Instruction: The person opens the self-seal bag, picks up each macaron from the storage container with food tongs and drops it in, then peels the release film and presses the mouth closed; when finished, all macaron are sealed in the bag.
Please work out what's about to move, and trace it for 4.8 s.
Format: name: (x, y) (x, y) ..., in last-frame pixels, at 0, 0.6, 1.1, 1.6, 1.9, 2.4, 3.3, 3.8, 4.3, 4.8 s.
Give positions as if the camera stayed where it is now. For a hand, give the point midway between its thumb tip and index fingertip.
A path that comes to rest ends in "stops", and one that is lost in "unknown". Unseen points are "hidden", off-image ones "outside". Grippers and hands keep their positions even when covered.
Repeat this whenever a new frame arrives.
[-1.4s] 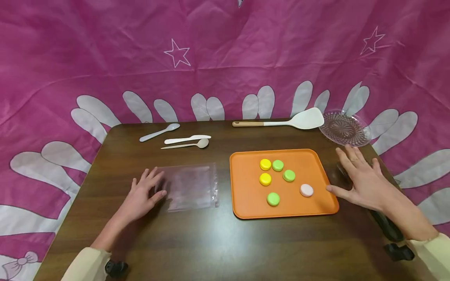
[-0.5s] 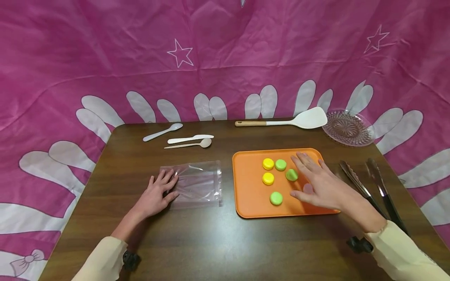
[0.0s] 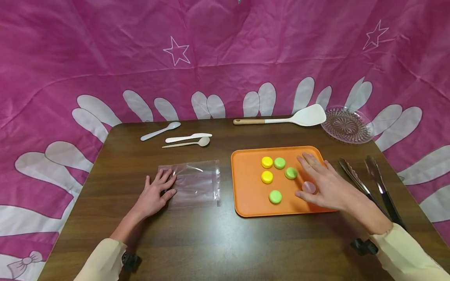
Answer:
metal food tongs with black handles: (373, 194) (373, 194) (373, 194) (377, 191) (378, 191) (378, 191) (368, 196) (365, 202) (357, 202) (354, 200)

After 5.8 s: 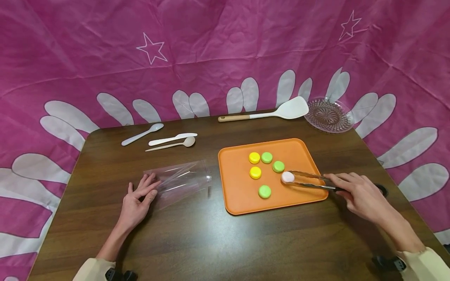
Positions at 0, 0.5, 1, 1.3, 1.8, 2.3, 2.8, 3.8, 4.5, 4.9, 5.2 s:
metal food tongs with black handles: (329, 183) (283, 169) (236, 168) (219, 172) (203, 174) (202, 175) (196, 177) (206, 177) (284, 176) (323, 177) (328, 176)
pale pink macaron: (288, 177) (243, 171) (199, 177) (184, 182) (169, 185) (168, 185) (162, 185) stops
right hand: (330, 184) (283, 171) (234, 169) (218, 173) (201, 176) (202, 177) (196, 179) (204, 179) (282, 176) (321, 179) (326, 177)

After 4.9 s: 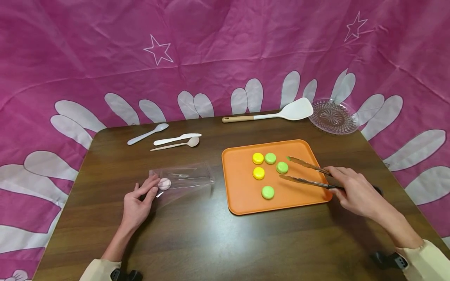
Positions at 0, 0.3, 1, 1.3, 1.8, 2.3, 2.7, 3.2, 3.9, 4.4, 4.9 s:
metal food tongs with black handles: (327, 179) (333, 177) (325, 176) (325, 176) (321, 175) (285, 172) (245, 172) (216, 176) (198, 180) (198, 181) (228, 176)
green macaron: (282, 167) (282, 167) (282, 167) (282, 167) (277, 167) (240, 171) (203, 178) (178, 191) (163, 196) stops
right hand: (325, 180) (331, 178) (325, 179) (326, 179) (322, 175) (283, 174) (244, 174) (217, 178) (199, 181) (197, 182) (228, 176)

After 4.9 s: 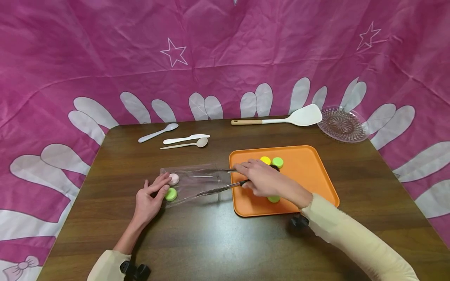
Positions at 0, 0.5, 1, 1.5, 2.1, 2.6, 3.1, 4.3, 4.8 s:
metal food tongs with black handles: (236, 177) (299, 169) (325, 171) (319, 170) (319, 171) (297, 174) (254, 176) (219, 180) (218, 180)
green macaron: (278, 162) (278, 162) (278, 162) (278, 162) (277, 163) (253, 170) (213, 179) (183, 177) (184, 176)
right hand: (236, 178) (297, 171) (325, 173) (317, 171) (319, 171) (295, 175) (253, 177) (217, 180) (217, 182)

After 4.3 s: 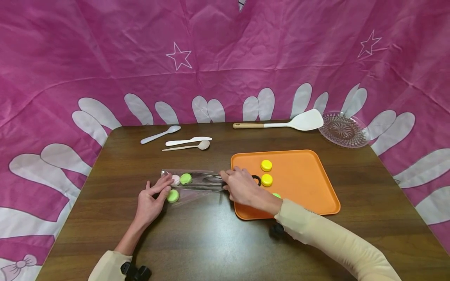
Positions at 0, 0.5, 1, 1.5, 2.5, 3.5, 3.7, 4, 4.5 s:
metal food tongs with black handles: (221, 182) (220, 182) (254, 181) (303, 174) (306, 172) (291, 176) (278, 179) (255, 179) (228, 181)
yellow macaron: (266, 165) (266, 165) (266, 165) (266, 165) (266, 165) (249, 173) (236, 178) (216, 182) (190, 188)
right hand: (219, 183) (220, 184) (253, 182) (301, 175) (305, 174) (288, 176) (275, 180) (253, 180) (227, 182)

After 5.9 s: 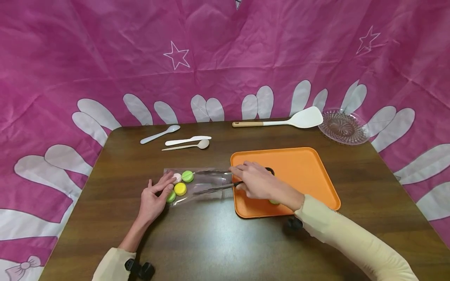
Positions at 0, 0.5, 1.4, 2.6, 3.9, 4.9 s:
metal food tongs with black handles: (232, 179) (287, 172) (311, 182) (301, 179) (233, 182) (223, 184)
yellow macaron: (266, 178) (266, 178) (266, 178) (259, 175) (196, 193) (185, 199)
right hand: (231, 180) (285, 174) (308, 183) (300, 182) (233, 182) (221, 184)

